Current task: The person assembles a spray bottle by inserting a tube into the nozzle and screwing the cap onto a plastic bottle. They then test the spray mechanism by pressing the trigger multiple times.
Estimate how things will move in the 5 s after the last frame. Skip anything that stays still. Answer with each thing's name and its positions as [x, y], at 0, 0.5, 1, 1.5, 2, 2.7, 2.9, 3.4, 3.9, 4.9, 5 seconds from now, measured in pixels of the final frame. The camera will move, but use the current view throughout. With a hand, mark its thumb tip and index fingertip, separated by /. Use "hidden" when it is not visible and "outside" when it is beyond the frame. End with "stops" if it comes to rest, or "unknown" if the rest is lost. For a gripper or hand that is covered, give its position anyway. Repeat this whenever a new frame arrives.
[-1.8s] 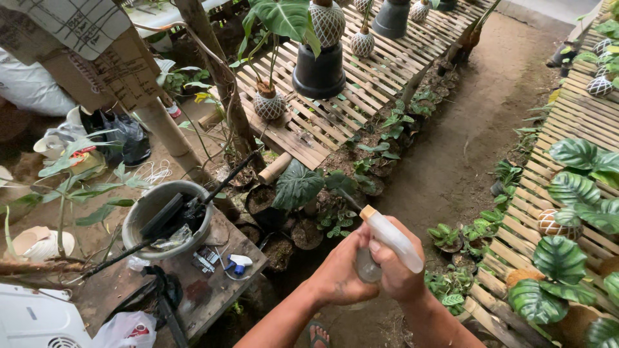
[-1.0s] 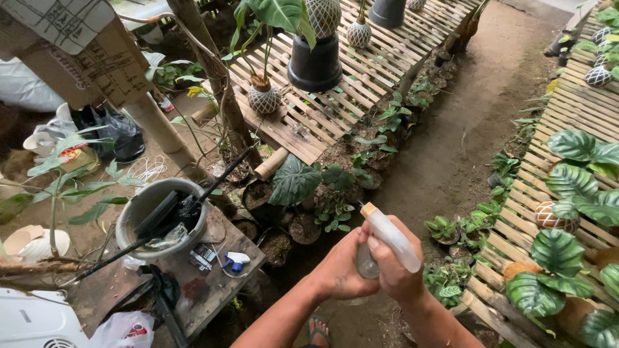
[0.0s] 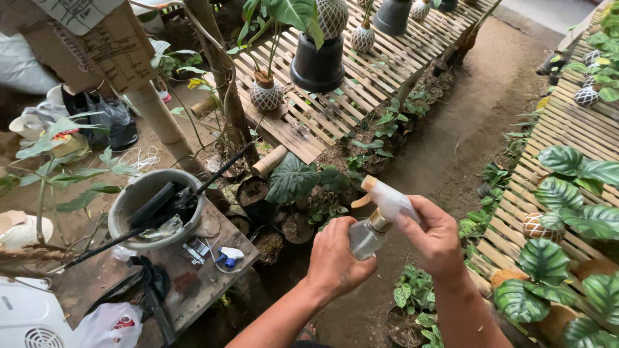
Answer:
clear spray bottle with orange nozzle: [374, 225] [369, 226] [365, 223] [357, 220] [363, 230] [376, 254] [384, 266] [382, 294] [389, 294] stops
left hand: [370, 259]/[353, 222] [364, 258]/[346, 220] [360, 252]/[341, 217] [364, 249]/[337, 220] [364, 254]/[337, 224] [375, 276]/[362, 239] [366, 288]/[365, 240] [374, 261]/[388, 261] [383, 262]/[394, 269] [389, 256]/[398, 259] [388, 256]/[396, 260]
right hand: [402, 218]/[396, 203] [394, 216]/[395, 197] [381, 216]/[392, 205] [355, 231]/[355, 207] [353, 237]/[360, 200] [367, 250]/[365, 231] [374, 261]/[373, 246] [372, 291]/[375, 270] [375, 288]/[374, 272] [383, 292]/[388, 259] [378, 288]/[377, 266]

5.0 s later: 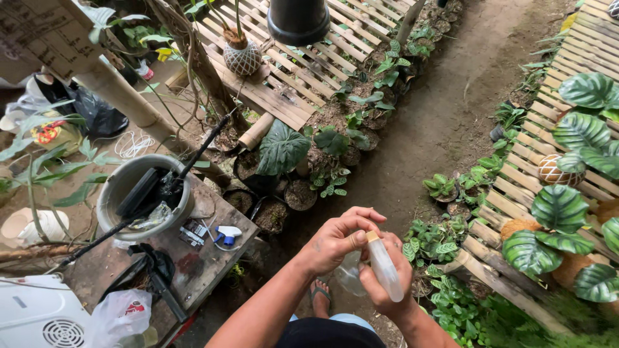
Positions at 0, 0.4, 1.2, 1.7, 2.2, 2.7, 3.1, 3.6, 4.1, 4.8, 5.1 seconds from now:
clear spray bottle with orange nozzle: [373, 268] [374, 258] [385, 254] [391, 245] [394, 221] [388, 220] [390, 223] [396, 224] stops
left hand: [367, 235]/[378, 237] [366, 223]/[376, 224] [379, 219]/[390, 215] [370, 213]/[375, 192] [367, 243]/[362, 188] [382, 241]/[363, 206] [383, 243]/[363, 206] [384, 247]/[367, 210] [387, 249]/[373, 210] [391, 253]/[370, 210] [386, 252]/[368, 210]
right hand: [362, 266]/[361, 243] [364, 256]/[362, 231] [374, 251]/[375, 228] [382, 239]/[380, 223] [393, 216]/[394, 189] [381, 212]/[373, 192] [378, 214]/[375, 193] [381, 214]/[375, 206] [404, 213]/[391, 187] [418, 200]/[391, 177] [418, 206]/[392, 183]

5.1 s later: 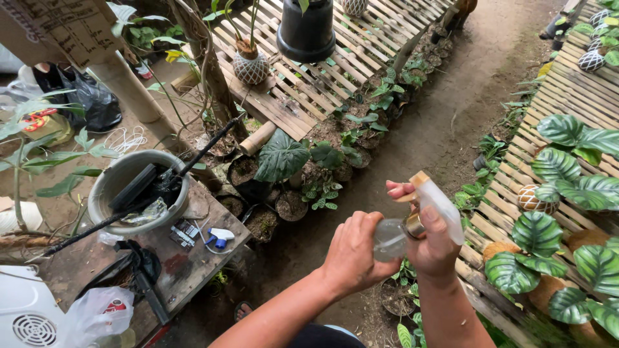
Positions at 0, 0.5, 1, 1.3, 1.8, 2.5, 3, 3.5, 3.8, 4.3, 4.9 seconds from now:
clear spray bottle with orange nozzle: [409, 227] [406, 230] [401, 233] [398, 233] [390, 240] [380, 236] [362, 226] [354, 237] stops
left hand: [395, 257]/[380, 215] [392, 259]/[379, 218] [389, 260]/[378, 220] [387, 261]/[376, 221] [385, 265]/[372, 224] [375, 260]/[365, 220] [351, 246]/[344, 199] [347, 215]/[347, 192] [348, 215]/[348, 193] [348, 215]/[343, 184] [350, 217]/[344, 186]
right hand: [433, 212]/[407, 190] [422, 208]/[401, 201] [410, 223]/[425, 182] [398, 225]/[426, 184] [385, 230]/[414, 193] [372, 229]/[404, 193] [355, 219]/[384, 188] [345, 230]/[373, 197] [347, 231]/[374, 199] stops

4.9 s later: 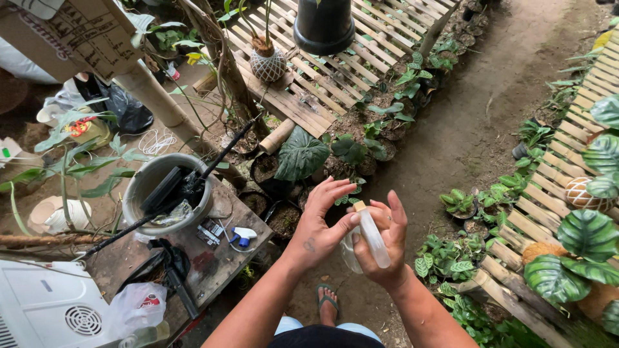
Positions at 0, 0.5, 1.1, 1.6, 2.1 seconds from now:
left hand: [359, 219]/[353, 187] [357, 219]/[353, 191] [356, 219]/[348, 189] [357, 220]/[344, 183] [340, 235]/[332, 207]
right hand: [360, 236]/[389, 199] [359, 233]/[387, 197] [357, 235]/[385, 199] [359, 232]/[383, 196] [374, 229]/[410, 187]

